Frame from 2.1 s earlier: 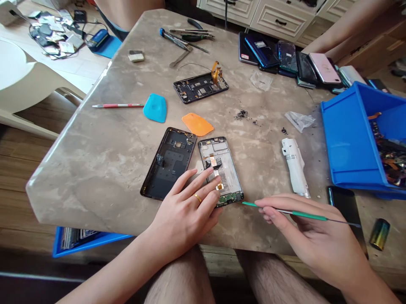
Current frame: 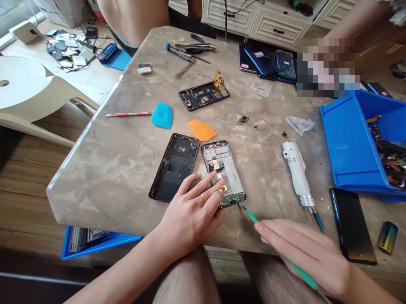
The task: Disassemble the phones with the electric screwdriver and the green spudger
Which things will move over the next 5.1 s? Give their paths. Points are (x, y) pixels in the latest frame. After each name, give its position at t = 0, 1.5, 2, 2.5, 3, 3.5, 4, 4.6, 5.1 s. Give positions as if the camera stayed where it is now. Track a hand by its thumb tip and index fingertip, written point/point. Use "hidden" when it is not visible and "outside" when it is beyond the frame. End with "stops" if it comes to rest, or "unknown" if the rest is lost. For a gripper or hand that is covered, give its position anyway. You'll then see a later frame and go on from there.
green spudger: (281, 253) (296, 235) (327, 201) (355, 170) (285, 149) (262, 156) (258, 155) (252, 138) (240, 125)
left hand: (223, 206)/(223, 200) (222, 203)/(224, 198) (221, 204)/(222, 201) (215, 208)/(221, 214) (213, 208)/(225, 205) (221, 203)/(227, 186) stops
right hand: (282, 246)/(260, 231) (257, 209)/(245, 207) unknown

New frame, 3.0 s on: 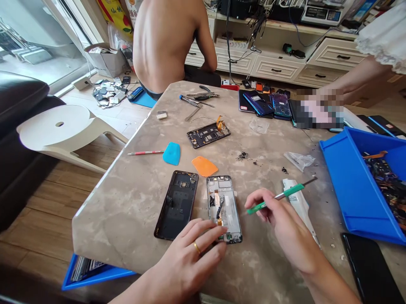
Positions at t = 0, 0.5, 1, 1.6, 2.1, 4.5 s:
green spudger: (279, 197) (261, 198) (257, 197) (250, 179) (239, 167) (372, 204)
left hand: (214, 250)/(226, 248) (222, 244)/(228, 225) (223, 246)/(227, 227) (222, 247)/(228, 227) (223, 245)/(229, 227) (216, 246)/(228, 228)
right hand: (263, 192)/(248, 210) (240, 190)/(235, 187) (239, 190)/(233, 186) (234, 179)/(231, 184) (226, 175)/(223, 182) (316, 185)/(304, 183)

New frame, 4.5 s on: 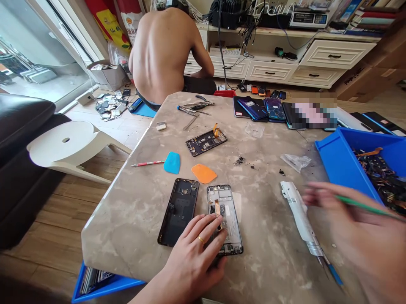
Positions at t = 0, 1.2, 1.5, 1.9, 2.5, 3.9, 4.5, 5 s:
opened phone with silver inner frame: (225, 219) (223, 215) (223, 215) (223, 215) (227, 212) (239, 219) (229, 220) (226, 222)
green spudger: (358, 205) (272, 206) (276, 226) (272, 224) (261, 228) (282, 239) (289, 240) (283, 239)
left hand: (218, 252)/(229, 234) (202, 251)/(202, 272) (190, 244)/(187, 276) (198, 245)/(196, 269) (216, 222)/(214, 229) (240, 226)/(238, 178) (245, 230)/(223, 175) (241, 228)/(224, 177)
right hand: (307, 188)/(297, 186) (244, 195)/(241, 192) (255, 214)/(247, 210) (252, 217)/(244, 214) (249, 215)/(241, 204) (257, 221)/(250, 211) (260, 228)/(255, 223) (255, 227)/(251, 225)

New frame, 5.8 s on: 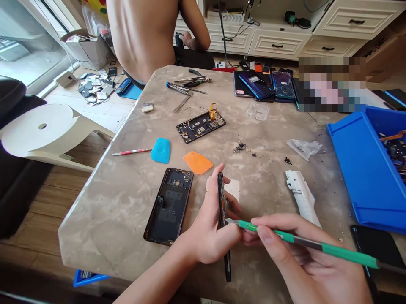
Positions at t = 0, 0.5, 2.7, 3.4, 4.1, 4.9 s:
green spudger: (301, 241) (300, 234) (303, 249) (266, 220) (264, 214) (252, 213)
left hand: (238, 230)/(223, 167) (242, 230)/(228, 170) (243, 223)/(225, 175) (238, 223)/(221, 171) (240, 220)/(219, 171) (248, 225)/(215, 168)
right hand: (258, 227)/(256, 230) (257, 227)/(252, 229) (255, 228)/(250, 230) (254, 218)/(249, 215) (260, 207)/(248, 209) (231, 230)/(228, 227)

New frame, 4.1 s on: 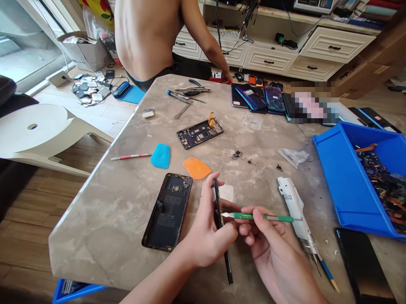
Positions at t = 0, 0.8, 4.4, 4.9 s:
green spudger: (261, 217) (250, 216) hidden hidden
left hand: (239, 224)/(218, 177) (245, 228)/(215, 173) (214, 206)/(230, 178) (216, 219)/(232, 178)
right hand: (257, 210)/(246, 212) (231, 232)/(227, 230) unknown

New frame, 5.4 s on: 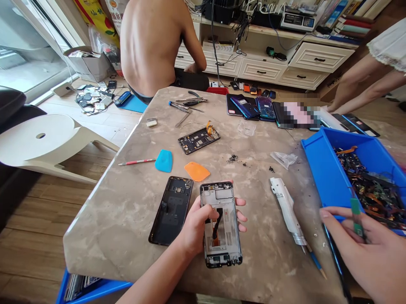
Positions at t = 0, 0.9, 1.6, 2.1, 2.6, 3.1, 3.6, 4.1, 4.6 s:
opened phone with silver inner frame: (221, 224) (224, 227) (218, 219) (218, 216) stops
green spudger: hidden (253, 192) (252, 201) (273, 214) (281, 253) (280, 254) (283, 254) (274, 261) (274, 264)
left hand: (220, 215)/(231, 182) (221, 213)/(226, 184) (197, 179)/(223, 175) stops

